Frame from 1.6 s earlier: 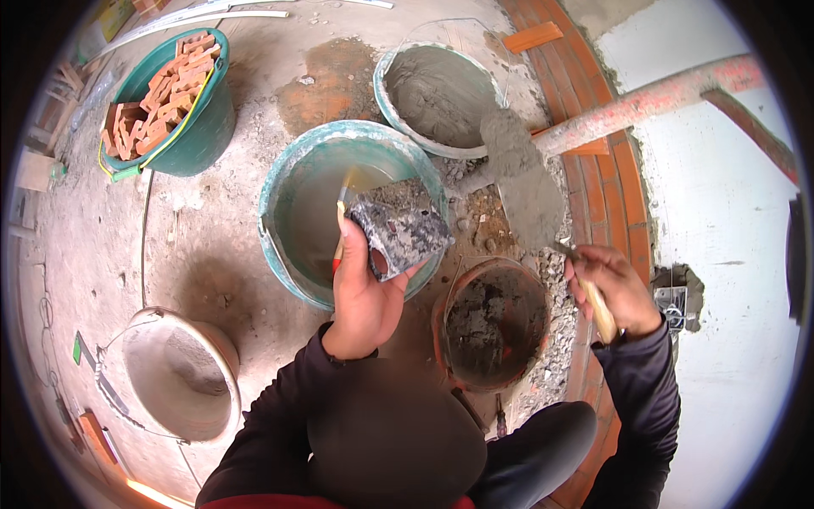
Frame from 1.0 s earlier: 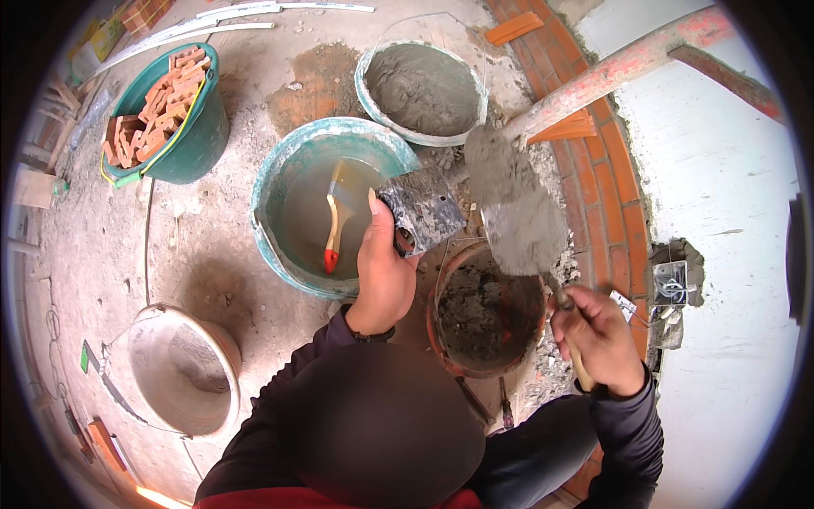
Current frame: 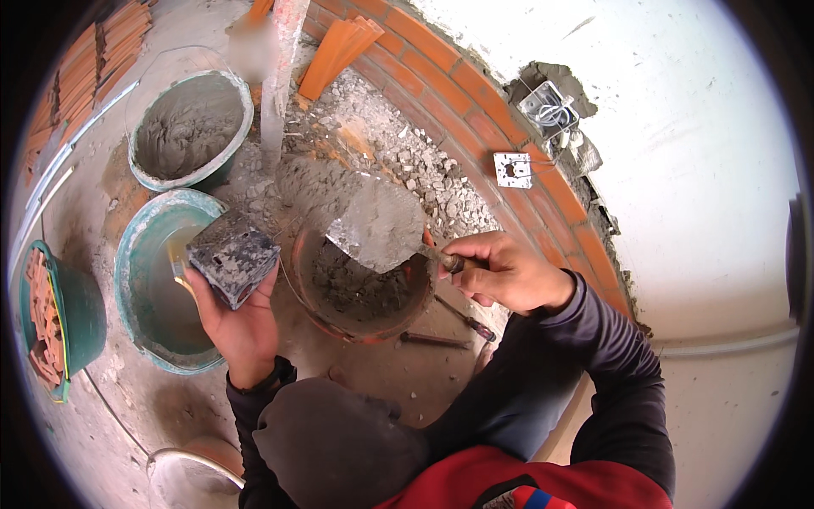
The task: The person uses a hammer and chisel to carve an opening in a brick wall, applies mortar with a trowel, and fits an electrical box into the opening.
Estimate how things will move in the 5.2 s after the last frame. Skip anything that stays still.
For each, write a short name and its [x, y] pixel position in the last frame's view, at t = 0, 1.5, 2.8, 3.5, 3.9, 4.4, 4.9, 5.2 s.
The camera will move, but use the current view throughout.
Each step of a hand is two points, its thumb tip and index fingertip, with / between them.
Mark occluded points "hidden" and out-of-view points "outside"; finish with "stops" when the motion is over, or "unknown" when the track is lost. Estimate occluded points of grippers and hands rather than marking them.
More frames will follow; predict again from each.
mortar-stained black electrical box: [234, 257] [239, 328] [231, 329] [228, 339] [235, 345] [257, 333] [275, 329] [273, 330]
wooden-handled trowel: [388, 232] hidden [199, 125] [217, 106] [363, 122] [632, 207] [615, 188] [616, 175]
left hand: [186, 276]/[208, 236] [189, 343]/[223, 286] [183, 340]/[217, 290] [179, 347]/[215, 297] [187, 343]/[211, 296] [207, 338]/[229, 283] [227, 339]/[249, 275] [224, 335]/[249, 276]
right hand: [456, 282]/[443, 282] [244, 101]/[238, 96] [230, 101]/[223, 94] [252, 150]/[257, 129] [414, 192]/[423, 180] [630, 256]/[632, 258] [626, 227]/[628, 235] [635, 201]/[645, 209]

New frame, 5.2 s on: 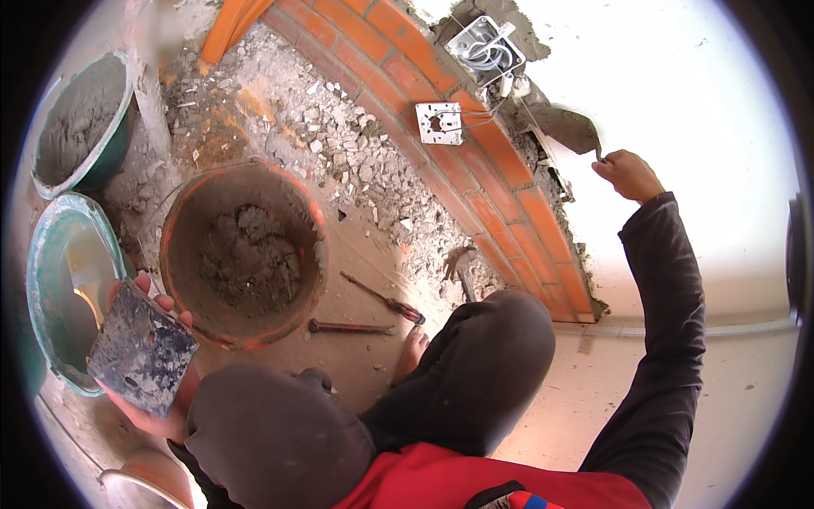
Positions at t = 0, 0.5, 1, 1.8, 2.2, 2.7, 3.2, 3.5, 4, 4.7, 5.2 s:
mortar-stained black electrical box: [142, 347] [143, 346] [140, 347] [144, 341] [153, 329] [147, 344] [123, 354] [124, 353] [121, 354] [118, 354] [140, 346]
wooden-handled trowel: [575, 132] [591, 131] [576, 130] [593, 128] [554, 179] [224, 71] [82, 124] [83, 122] [72, 136] [80, 107] [426, 49]
left hand: [92, 362]/[116, 285] [96, 351]/[114, 284] [94, 355]/[116, 283] [99, 350]/[121, 279] [99, 343]/[129, 272] [97, 376]/[121, 290] [89, 366]/[109, 301] [92, 358]/[105, 304] [91, 365]/[106, 306] [86, 378]/[107, 304] [97, 370]/[119, 298]
right hand: [598, 164]/[609, 175] [612, 173]/[623, 181] [605, 159]/[622, 180] [618, 172]/[629, 182] [561, 219]/[573, 230] [323, 143]/[327, 110] [101, 70]/[109, 64] [101, 68]/[109, 60] [113, 77]/[111, 76] [132, 128]/[142, 123] [470, 179]/[463, 149]

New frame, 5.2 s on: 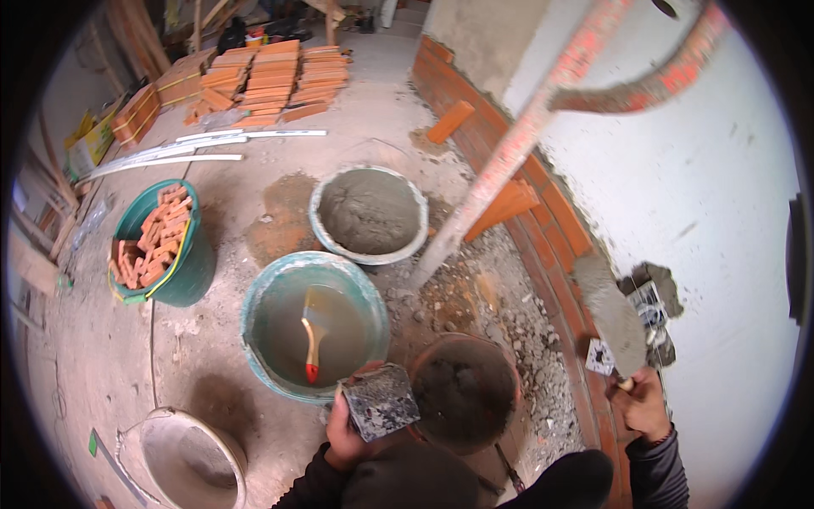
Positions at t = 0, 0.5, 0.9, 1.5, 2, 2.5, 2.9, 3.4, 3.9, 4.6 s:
mortar-stained black electrical box: [380, 402] [391, 405] [389, 408] [386, 404] [388, 403] [378, 403] [386, 404] [382, 393] [533, 391] [628, 377]
wooden-handled trowel: [617, 328] [698, 377] [677, 362] [682, 350] [693, 360] [683, 337] [492, 245] [458, 248] [451, 260] [451, 260]
left hand: [331, 389]/[375, 365] [352, 394]/[391, 362] [349, 395]/[392, 363] [346, 391]/[388, 361] [351, 383]/[390, 359] [341, 381]/[381, 357] [332, 393]/[374, 363] [327, 396]/[366, 358] [541, 413]/[514, 347] [625, 396]/[630, 360]
right hand: [612, 393]/[614, 377] [690, 417]/[693, 425] [683, 393]/[684, 404] [697, 372]/[704, 380] [705, 386]/[711, 393] [697, 375]/[702, 389] [531, 314]/[529, 304] [409, 258]/[416, 258] [646, 381]/[653, 370] [672, 400]/[672, 396]

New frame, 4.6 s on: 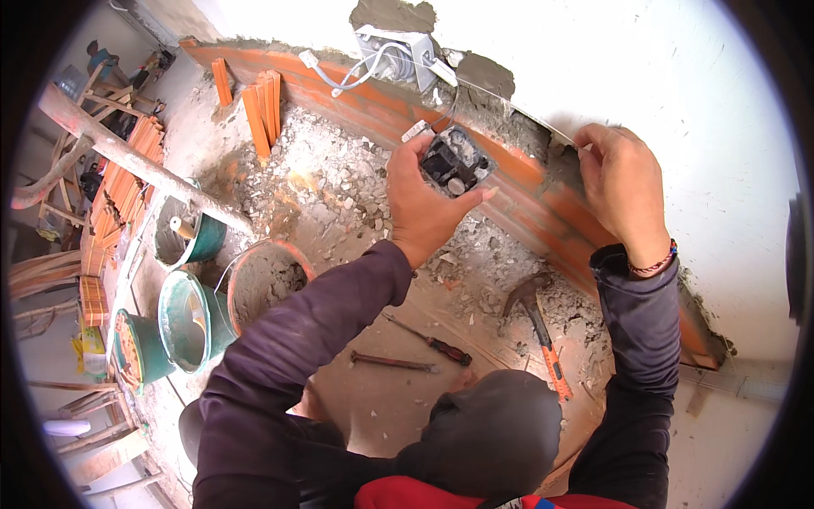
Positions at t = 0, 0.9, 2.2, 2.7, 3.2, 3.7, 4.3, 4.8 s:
mortar-stained black electrical box: [454, 162] [456, 129] [480, 96] stops
thin white guide string: [515, 106] [539, 116] [539, 103] [536, 108] [536, 110] [535, 116] [532, 117] [528, 117]
left hand: [483, 189]/[429, 137] [480, 148]/[457, 121] [498, 122]/[445, 77] [498, 119]/[446, 76] [496, 118]/[445, 76] [495, 119]/[447, 76] [498, 122]/[449, 84] [494, 124]/[449, 87]
right hand: [593, 152]/[587, 145] [596, 151]/[588, 146] [604, 146]/[601, 143] [597, 154]/[595, 150] [595, 156]/[593, 152] [591, 160]/[586, 156] [586, 166]/[585, 159] [574, 157]/[573, 142]

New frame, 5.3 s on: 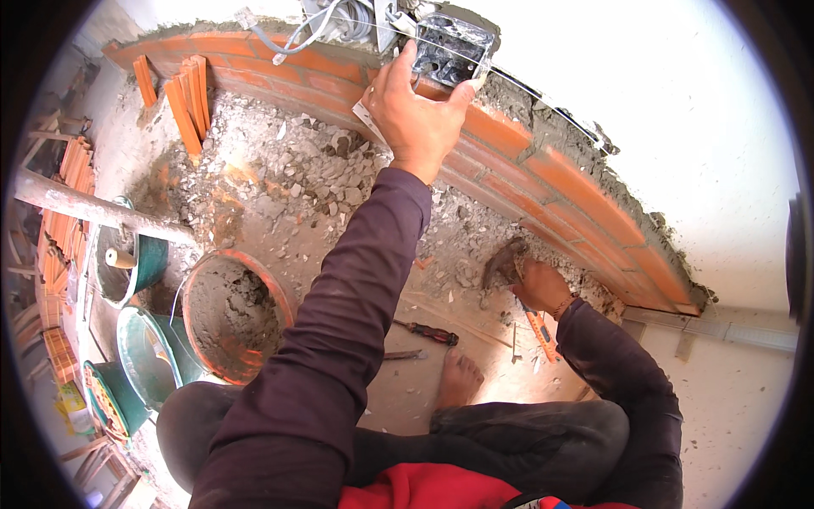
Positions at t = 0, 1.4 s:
claw hammer with orange handle: [527, 300] [445, 291]
right hand: [515, 287]/[527, 271] [424, 346]/[419, 334]

